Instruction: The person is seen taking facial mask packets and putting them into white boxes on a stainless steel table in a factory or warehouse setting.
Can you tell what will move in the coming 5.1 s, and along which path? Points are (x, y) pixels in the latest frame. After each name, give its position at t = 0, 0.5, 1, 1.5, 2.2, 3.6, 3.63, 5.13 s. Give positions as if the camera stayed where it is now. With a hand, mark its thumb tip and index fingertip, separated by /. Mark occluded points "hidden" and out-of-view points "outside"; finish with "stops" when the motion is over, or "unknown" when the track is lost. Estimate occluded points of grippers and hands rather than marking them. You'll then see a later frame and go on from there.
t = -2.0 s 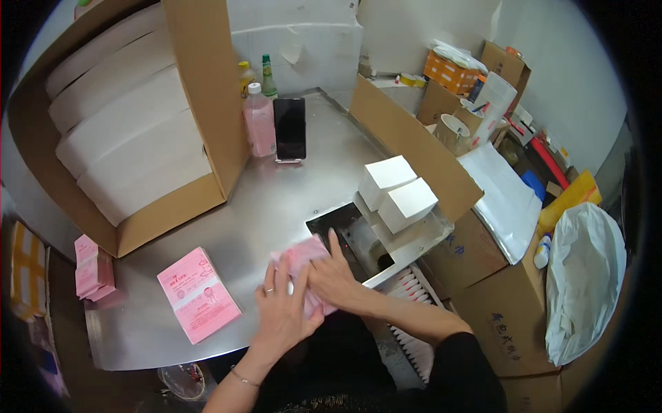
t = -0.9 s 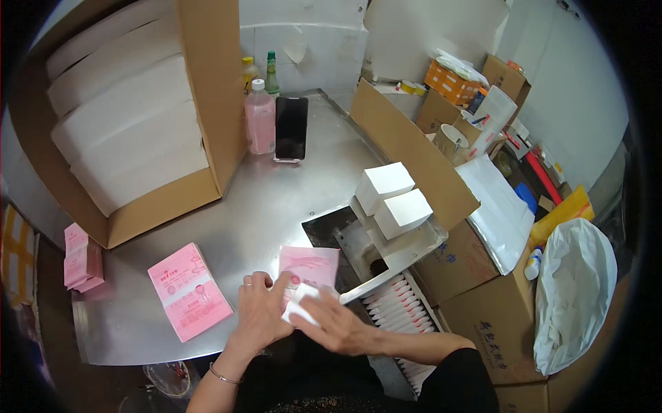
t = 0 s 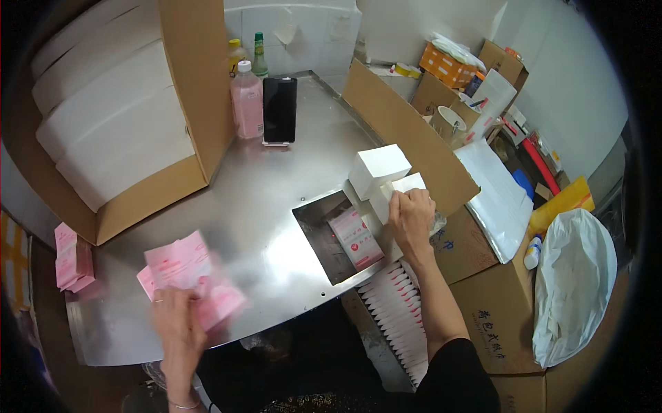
pink plastic pouch: (186, 274) (292, 271) (283, 267) (297, 277) (291, 267) hidden hidden hidden
white folded sheet: (405, 187) (292, 304) (273, 268) hidden hidden hidden hidden hidden
white folded sheet: hidden hidden hidden (403, 190) (292, 282) hidden hidden hidden
left hand: (193, 313)/(196, 298) (294, 302)/(283, 273) (289, 296)/(276, 268) (308, 301)/(286, 278) (285, 303)/(282, 263) (293, 297)/(290, 290) (298, 300)/(296, 290) (305, 296)/(291, 280)
right hand: (395, 202)/(398, 201) (313, 298)/(297, 285) (384, 206)/(389, 199) (390, 203)/(392, 192) (299, 302)/(289, 286) (392, 207)/(391, 195) (388, 210)/(387, 196) (402, 207)/(399, 196)

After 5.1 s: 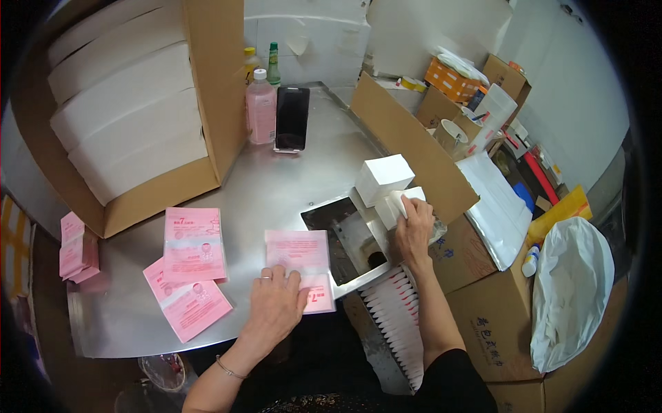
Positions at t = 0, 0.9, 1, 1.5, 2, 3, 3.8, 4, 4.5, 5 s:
pink plastic pouch: (299, 272) (340, 244) (361, 247) (361, 247) hidden hidden hidden hidden hidden hidden
pink plastic pouch: (194, 245) (193, 244) (220, 258) (265, 276) (294, 280) (299, 274) (356, 241) (356, 241) hidden hidden
pink plastic pouch: hidden hidden hidden hidden hidden hidden (289, 270) (289, 277) (293, 278) (300, 278)
white folded sheet: hidden hidden hidden hidden hidden hidden hidden hidden (403, 202) (293, 299)
left hand: (309, 296)/(296, 280) (215, 281)/(203, 254) (251, 298)/(239, 271) (271, 291)/(270, 284) (296, 309)/(285, 273) (285, 307)/(282, 273) (281, 288)/(273, 259) (285, 286)/(284, 281) (291, 289)/(291, 279) (288, 305)/(282, 271)
right hand: (404, 213)/(402, 202) (359, 240)/(356, 232) (379, 223)/(380, 211) (392, 214)/(391, 208) (301, 296)/(295, 282) (302, 332)/(289, 314) (379, 221)/(383, 221) (388, 217)/(392, 212) (393, 213)/(393, 207) (303, 313)/(293, 299)

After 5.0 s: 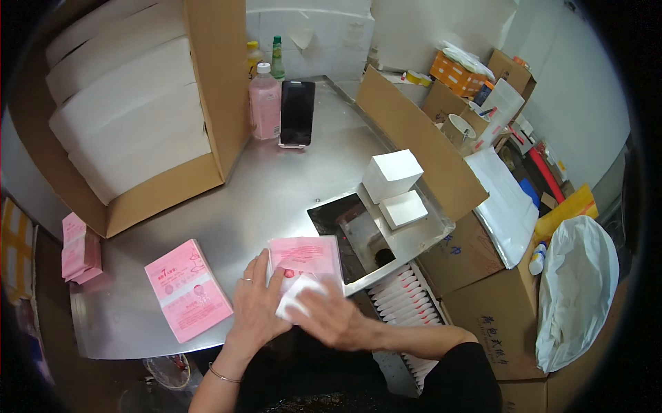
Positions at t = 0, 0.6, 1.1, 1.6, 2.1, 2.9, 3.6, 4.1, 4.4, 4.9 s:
pink plastic pouch: (306, 277) (298, 264) (300, 262) (305, 270) (322, 244) (368, 245) hidden hidden hidden hidden
pink plastic pouch: hidden hidden hidden hidden (287, 247) (288, 264) (298, 260) (291, 266) (295, 265) (301, 271)
white folded sheet: (299, 298) (290, 268) hidden hidden hidden hidden hidden hidden hidden hidden
white folded sheet: hidden hidden hidden hidden hidden hidden hidden hidden (403, 211) (299, 279)
left hand: (293, 304)/(287, 270) (306, 288)/(289, 264) (307, 285)/(295, 265) (301, 300)/(295, 260) (300, 293)/(301, 259) (298, 285)/(295, 280) (307, 291)/(288, 258) (310, 292)/(285, 264) (309, 292)/(280, 269) (300, 306)/(291, 262)
right hand: (309, 312)/(299, 298) (391, 215)/(396, 215) (400, 215)/(399, 208) (303, 282)/(296, 269) (321, 240)/(319, 232) (395, 216)/(395, 215) (280, 272)/(280, 264) (392, 223)/(397, 226) (398, 224)/(398, 220) (299, 295)/(289, 279)

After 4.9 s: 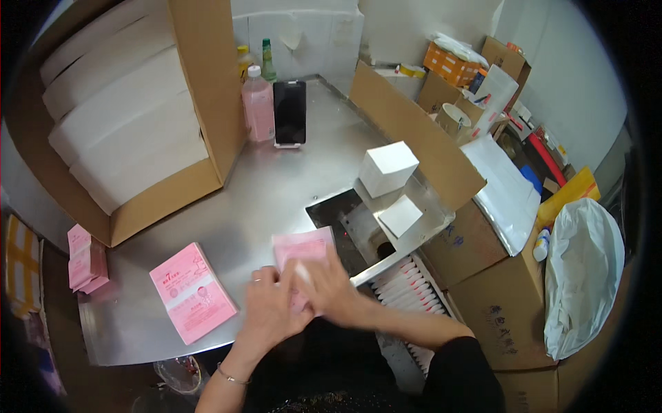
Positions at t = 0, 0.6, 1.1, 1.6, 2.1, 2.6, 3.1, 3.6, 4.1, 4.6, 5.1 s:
pink plastic pouch: (305, 268) (355, 230) (355, 230) hidden hidden hidden hidden hidden hidden hidden hidden
pink plastic pouch: (194, 292) (188, 283) (190, 277) (175, 264) (295, 266) (278, 267) (292, 259) (294, 245) (361, 224) (361, 224) hidden
pink plastic pouch: hidden hidden hidden hidden hidden hidden hidden (186, 279) (186, 279) (185, 275) (256, 265)
tall stack of white folded sheets: (388, 168) (388, 168) (388, 168) (388, 168) (388, 168) (388, 168) (388, 168) (388, 168) (383, 172) (399, 199) (397, 198)
short stack of white folded sheets: (400, 216) (392, 213) (415, 145) hidden hidden hidden hidden hidden hidden hidden hidden
white folded sheet: hidden hidden hidden (393, 160) (299, 303) (282, 270) hidden hidden hidden hidden hidden
left hand: (306, 303)/(295, 260) (233, 315)/(207, 283) (188, 298)/(180, 284) (190, 292)/(188, 287) (298, 303)/(286, 272) (301, 295)/(282, 265) (310, 292)/(292, 269) (307, 301)/(305, 258) (191, 314)/(189, 301) (179, 296)/(176, 291) (262, 288)/(263, 279)
right hand: (305, 292)/(294, 277) (377, 235)/(381, 226) (408, 160)/(409, 152) (379, 167)/(383, 161) (310, 300)/(290, 288) (366, 184)/(367, 166) (392, 173)/(389, 162) (302, 257)/(299, 246) (376, 181)/(383, 159) (384, 209)/(392, 188) (393, 202)/(394, 197)

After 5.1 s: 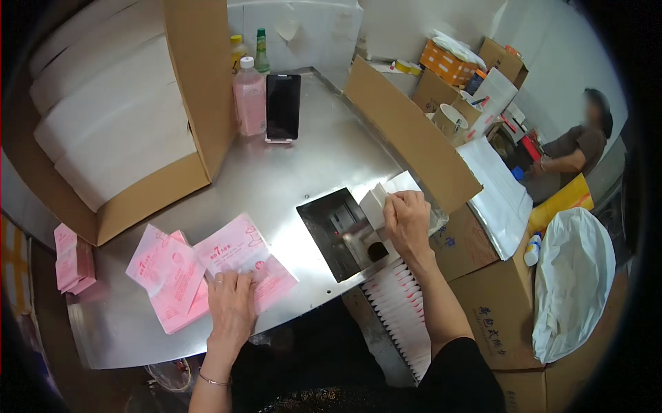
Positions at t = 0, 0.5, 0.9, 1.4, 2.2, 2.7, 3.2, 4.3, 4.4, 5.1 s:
pink plastic pouch: (244, 265) (296, 272) (289, 273) (294, 266) (333, 243) (361, 238) hidden hidden hidden hidden
pink plastic pouch: (165, 266) (165, 266) (165, 266) (165, 266) (165, 266) (169, 268) (289, 270) (296, 267) (295, 267) (360, 234)
white folded sheet: (399, 189) (295, 309) (278, 266) hidden hidden hidden hidden hidden hidden hidden
white folded sheet: hidden hidden hidden hidden hidden (400, 188) (291, 288) hidden hidden hidden
left hand: (251, 289)/(252, 280) (292, 309)/(280, 276) (293, 298)/(282, 265) (300, 291)/(283, 275) (259, 312)/(264, 302) (193, 293)/(188, 279) (289, 303)/(276, 271) (293, 301)/(286, 268) (300, 299)/(292, 258) (175, 302)/(174, 290)
right hand: (386, 203)/(387, 198) (311, 310)/(297, 295) (340, 262)/(339, 252) (392, 205)/(390, 192) (340, 246)/(343, 244) (387, 202)/(389, 197) (301, 306)/(288, 289) (311, 297)/(299, 281) (294, 273)/(287, 255) (384, 205)/(389, 200)

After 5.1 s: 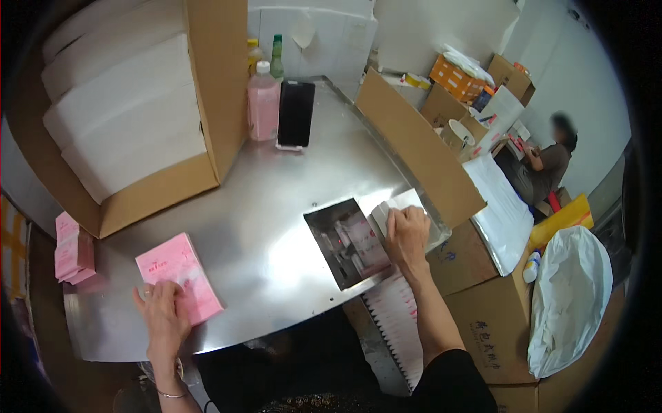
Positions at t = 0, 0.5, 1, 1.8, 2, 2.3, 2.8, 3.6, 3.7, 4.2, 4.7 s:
pink plastic pouch: (178, 281) (297, 277) (285, 272) (294, 273) (312, 248) (338, 250) (362, 250) hidden hidden hidden hidden
pink plastic pouch: hidden (175, 283) (175, 283) (175, 283) (175, 283) (175, 283) (282, 278) (291, 271) (287, 273) (297, 279) (334, 249)
white folded sheet: (403, 204) (291, 309) (275, 270) hidden hidden hidden hidden hidden hidden hidden hidden
white folded sheet: hidden hidden (400, 203) (291, 286) hidden hidden hidden hidden hidden hidden hidden
white folded sheet: hidden hidden hidden hidden hidden hidden (404, 208) (283, 270) hidden hidden hidden
white folded sheet: hidden hidden hidden hidden hidden hidden hidden hidden (403, 211) (292, 299) hidden
left hand: (173, 301)/(173, 289) (290, 309)/(279, 277) (285, 297)/(277, 265) (290, 311)/(286, 268) (279, 314)/(285, 275) (218, 317)/(221, 311) (270, 305)/(278, 285) (296, 294)/(285, 268) (297, 289)/(282, 265) (280, 303)/(275, 264) (233, 323)/(237, 307)
right hand: (387, 215)/(392, 210) (304, 311)/(294, 296) (379, 222)/(384, 217) (298, 310)/(289, 293) (313, 257)/(309, 237) (354, 248)/(355, 241) (393, 223)/(392, 209) (386, 223)/(391, 217) (390, 221)/(391, 219) (296, 329)/(285, 318) (344, 250)/(345, 249)

